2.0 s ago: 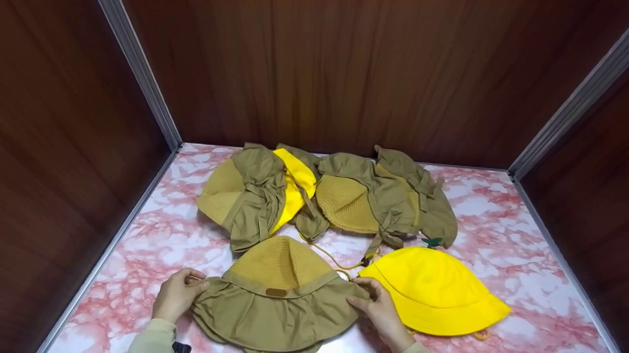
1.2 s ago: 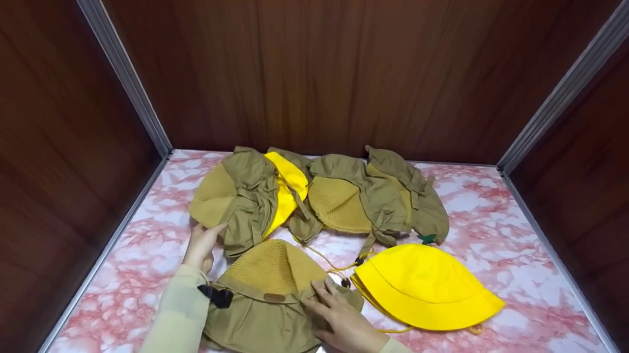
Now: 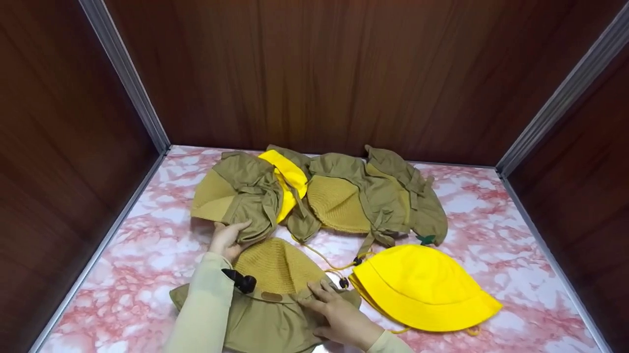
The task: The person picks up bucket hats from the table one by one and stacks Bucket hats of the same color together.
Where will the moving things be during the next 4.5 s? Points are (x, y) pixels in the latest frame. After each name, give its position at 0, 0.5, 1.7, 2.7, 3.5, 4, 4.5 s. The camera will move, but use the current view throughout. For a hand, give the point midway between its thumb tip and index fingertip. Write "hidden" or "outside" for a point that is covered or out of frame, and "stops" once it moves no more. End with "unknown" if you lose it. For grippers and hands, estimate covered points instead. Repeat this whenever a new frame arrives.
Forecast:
khaki bucket hat with mesh crown and ribbon: (238, 197) (239, 197) (278, 202) (338, 228) (356, 216) (363, 214) (357, 219)
left hand: (238, 218) (249, 214) (286, 213) (329, 249) (297, 220) (319, 224) (323, 228)
right hand: (310, 313) (311, 312) (333, 255) (373, 226) (375, 231) (375, 232) (366, 233)

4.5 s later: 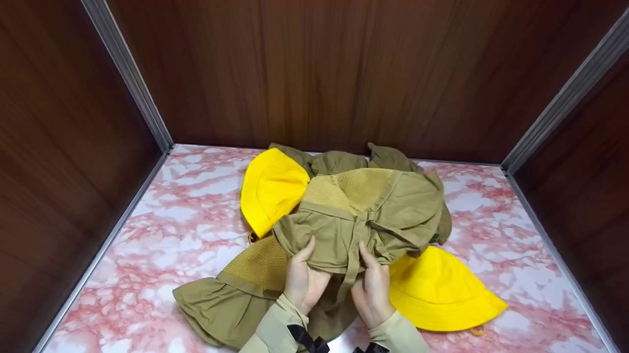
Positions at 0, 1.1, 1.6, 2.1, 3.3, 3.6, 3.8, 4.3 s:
khaki bucket hat with mesh crown and ribbon: (360, 218) (342, 231) (341, 235) (342, 227) (332, 222) (328, 224) (327, 226) (326, 238)
left hand: (325, 227) (305, 231) (304, 234) (307, 241) (310, 243) (305, 246) (303, 249) (273, 230)
right hand: (369, 232) (402, 229) (398, 235) (387, 238) (383, 236) (397, 230) stops

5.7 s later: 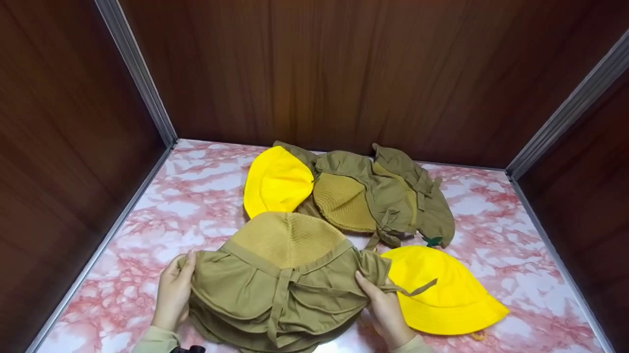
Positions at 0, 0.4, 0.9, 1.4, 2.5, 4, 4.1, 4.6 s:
khaki bucket hat with mesh crown and ribbon: (285, 273) (277, 280) (272, 282) (266, 284) (266, 279) stops
left hand: (204, 251) (198, 262) (196, 272) (184, 258) (271, 254) (276, 229) (276, 218) (266, 205)
right hand: (360, 262) (351, 271) (345, 278) (358, 267) (307, 288) stops

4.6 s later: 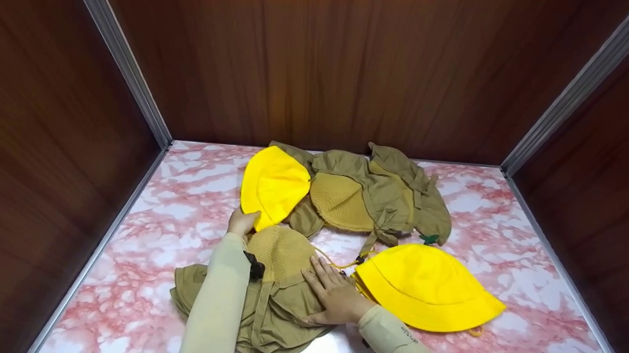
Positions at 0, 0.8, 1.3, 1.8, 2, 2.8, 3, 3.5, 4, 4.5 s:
yellow bucket hat with green sprout: (274, 185) (275, 181) (302, 191) (326, 204) (333, 211) (344, 217) (344, 217) (347, 214) (348, 208) (353, 210)
left hand: (263, 206) (263, 191) (305, 201) (340, 218) (349, 223) (343, 213) (338, 209) (344, 215) (346, 214) (354, 216)
right hand: (309, 291) (313, 287) (326, 247) (351, 225) (362, 221) (377, 218) (381, 221) (393, 223) (400, 221) (395, 219)

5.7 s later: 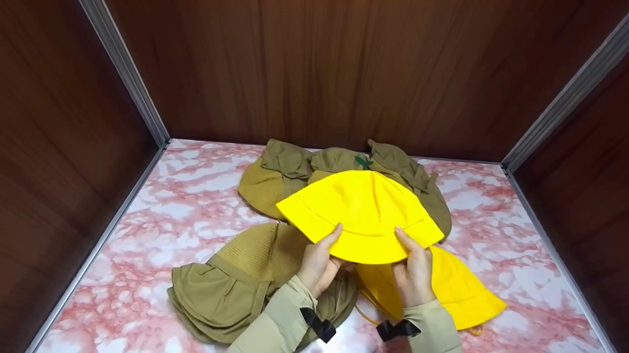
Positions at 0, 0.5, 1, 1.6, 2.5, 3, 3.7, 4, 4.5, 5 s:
yellow bucket hat with green sprout: (361, 216) (357, 212) (362, 214) (372, 218) (375, 217) (373, 217) (381, 222) (389, 224) (404, 236) (422, 254)
left hand: (349, 219) (350, 218) (353, 219) (349, 216) (348, 220) (344, 221) (340, 215) (337, 216) (348, 223) (362, 234)
right hand: (406, 218) (403, 219) (401, 221) (405, 224) (408, 225) (422, 220) (431, 225) (439, 226) (469, 237) (489, 254)

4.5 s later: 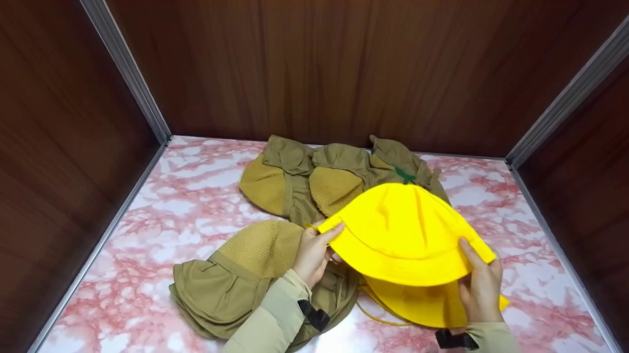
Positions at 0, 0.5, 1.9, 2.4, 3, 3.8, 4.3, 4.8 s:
yellow bucket hat with green sprout: (404, 233) (422, 252) (427, 276) (425, 276) (432, 277) stops
left hand: (349, 219) (364, 231) (371, 253) (357, 243) (335, 216) (327, 205) (324, 204) (333, 203)
right hand: (471, 234) (492, 251) (487, 273) (498, 269) (474, 245) (379, 224) (373, 221) (373, 223)

